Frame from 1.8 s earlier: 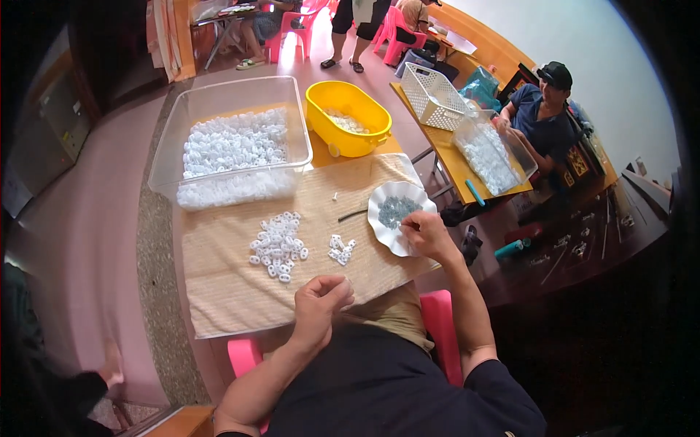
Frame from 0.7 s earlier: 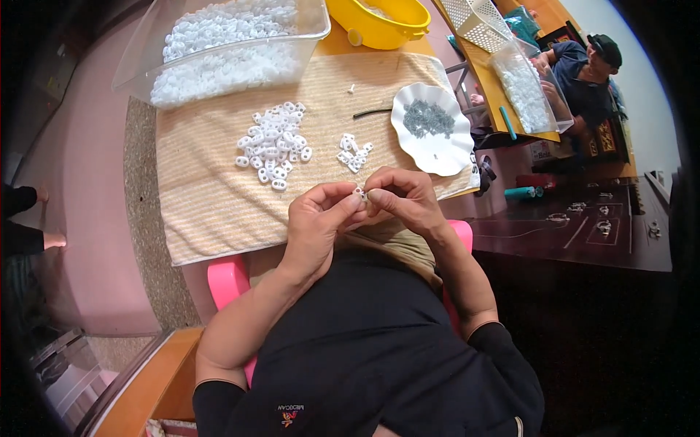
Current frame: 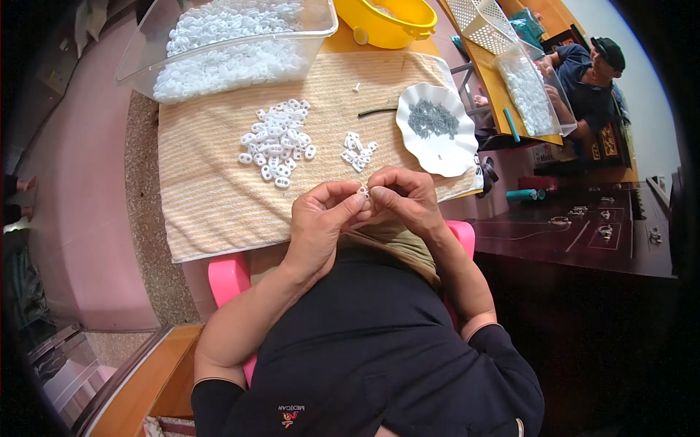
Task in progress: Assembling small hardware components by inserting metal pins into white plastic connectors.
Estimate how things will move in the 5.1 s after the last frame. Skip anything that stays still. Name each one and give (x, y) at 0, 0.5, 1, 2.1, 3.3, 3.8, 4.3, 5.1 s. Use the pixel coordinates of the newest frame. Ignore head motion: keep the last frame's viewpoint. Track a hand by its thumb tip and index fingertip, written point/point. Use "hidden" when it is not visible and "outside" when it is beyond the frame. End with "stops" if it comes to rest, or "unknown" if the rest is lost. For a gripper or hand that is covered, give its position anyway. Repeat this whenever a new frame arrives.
small white plastic connector insert: (363, 192) (363, 194) (360, 194) (361, 190) (362, 191) (362, 191) (364, 191) (350, 182)
left hand: (359, 196)/(359, 188) (360, 198)/(359, 190) (359, 200)/(358, 191) (359, 197)/(360, 189) (359, 197)/(360, 189) (357, 195)/(358, 186) (358, 199)/(361, 188) (342, 187)/(345, 177)
right hand: (375, 191)/(371, 192) (373, 193)/(368, 193) (369, 194)/(363, 196) (370, 192)/(363, 200) (372, 191)/(367, 189) (374, 165)/(371, 167) (316, 154)/(323, 147) (354, 165)/(344, 153)

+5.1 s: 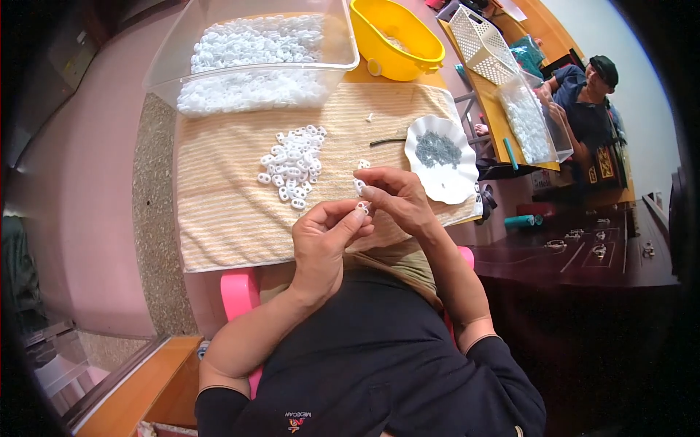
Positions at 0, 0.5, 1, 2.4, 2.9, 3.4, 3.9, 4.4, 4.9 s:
white oval connector housing: (359, 186) (365, 201) (365, 201) (365, 205) (375, 200) (376, 203) (375, 206) (377, 207) (375, 211)
right hand: (366, 191)/(356, 180) (371, 208)/(360, 194) (371, 209)/(364, 197) (372, 212)/(361, 195) (381, 208)/(371, 191) (380, 211)/(371, 192) (381, 213)/(371, 196) (383, 215)/(373, 197) (380, 220)/(370, 202)

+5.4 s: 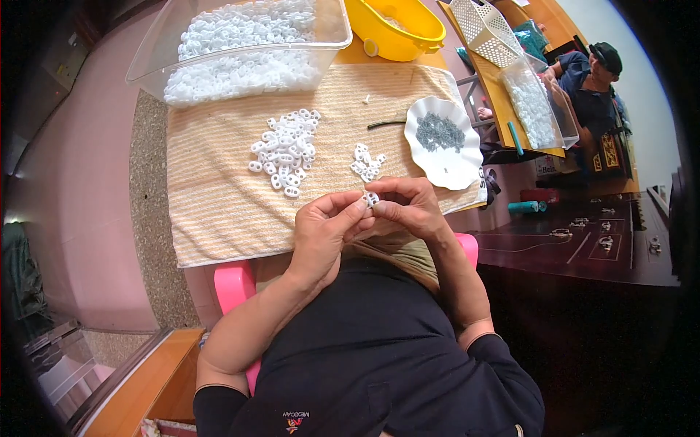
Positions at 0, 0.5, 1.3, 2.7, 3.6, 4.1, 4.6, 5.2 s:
right hand: (377, 208)/(367, 190) (382, 206)/(371, 187) (381, 213)/(371, 195) (432, 35)/(441, 18) (362, 155)/(359, 146) (319, 157)/(314, 146) (323, 156)/(322, 148) (329, 152)/(320, 143)

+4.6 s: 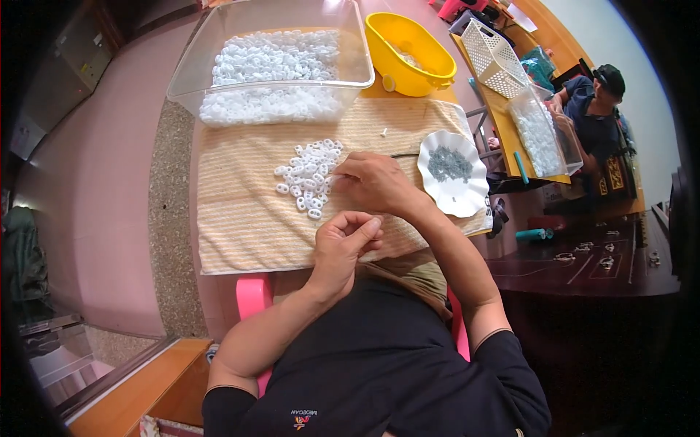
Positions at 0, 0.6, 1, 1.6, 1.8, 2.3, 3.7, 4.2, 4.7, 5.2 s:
small white plastic connector insert: hidden hidden hidden (368, 205) (373, 210) (379, 221) (386, 232) stops
left hand: (375, 223)/(373, 220) (375, 223)/(374, 220) (374, 222)/(372, 219) (363, 212)/(366, 206) (368, 215)/(371, 212) (375, 222)/(375, 219) (386, 238)/(384, 229) stops
right hand: (344, 183)/(343, 176) (349, 179)/(341, 170) (347, 179)/(342, 172) (374, 207)/(375, 202) (379, 214)/(377, 209) (387, 226)/(382, 219) (462, 195)/(462, 189) (459, 195)/(455, 190) (458, 195)/(456, 193) (461, 195)/(457, 188)

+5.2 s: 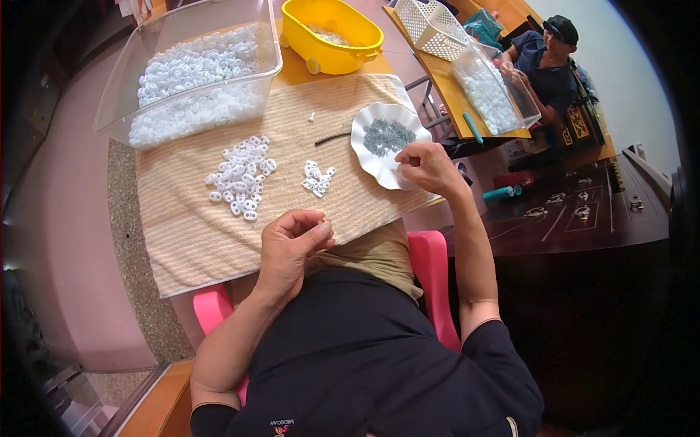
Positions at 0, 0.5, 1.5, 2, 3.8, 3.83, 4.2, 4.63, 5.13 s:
tiny metal pin: hidden hidden (370, 193) (337, 219) hidden hidden hidden hidden hidden
left hand: (325, 227)/(322, 218) (325, 226)/(321, 218) (329, 226)/(331, 217) (332, 225)/(336, 221) stops
right hand: (406, 166)/(402, 160) (407, 164)/(401, 159) (373, 197)/(377, 185) (344, 226)/(352, 212) (377, 159)/(380, 155) (381, 158)/(383, 155) (401, 160)/(401, 155) (367, 207)/(361, 197) (338, 224)/(335, 218)

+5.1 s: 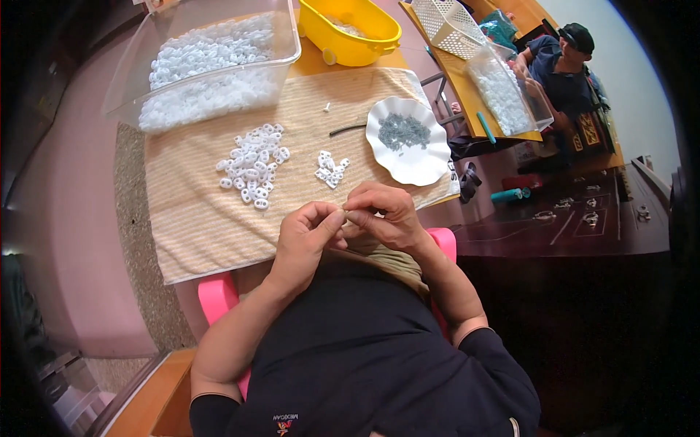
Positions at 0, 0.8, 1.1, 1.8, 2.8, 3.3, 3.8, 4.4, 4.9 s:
small white plastic connector insert: (343, 212) (340, 207) (338, 209) (338, 208) (334, 203) (322, 196) stops
left hand: (339, 213)/(344, 215) (335, 212)/(336, 204) (335, 213)/(336, 204) (337, 215)/(338, 205) (330, 207)/(332, 199) (319, 201)/(320, 192) (319, 202)/(319, 193) (317, 200)/(318, 191) (314, 198)/(314, 190)

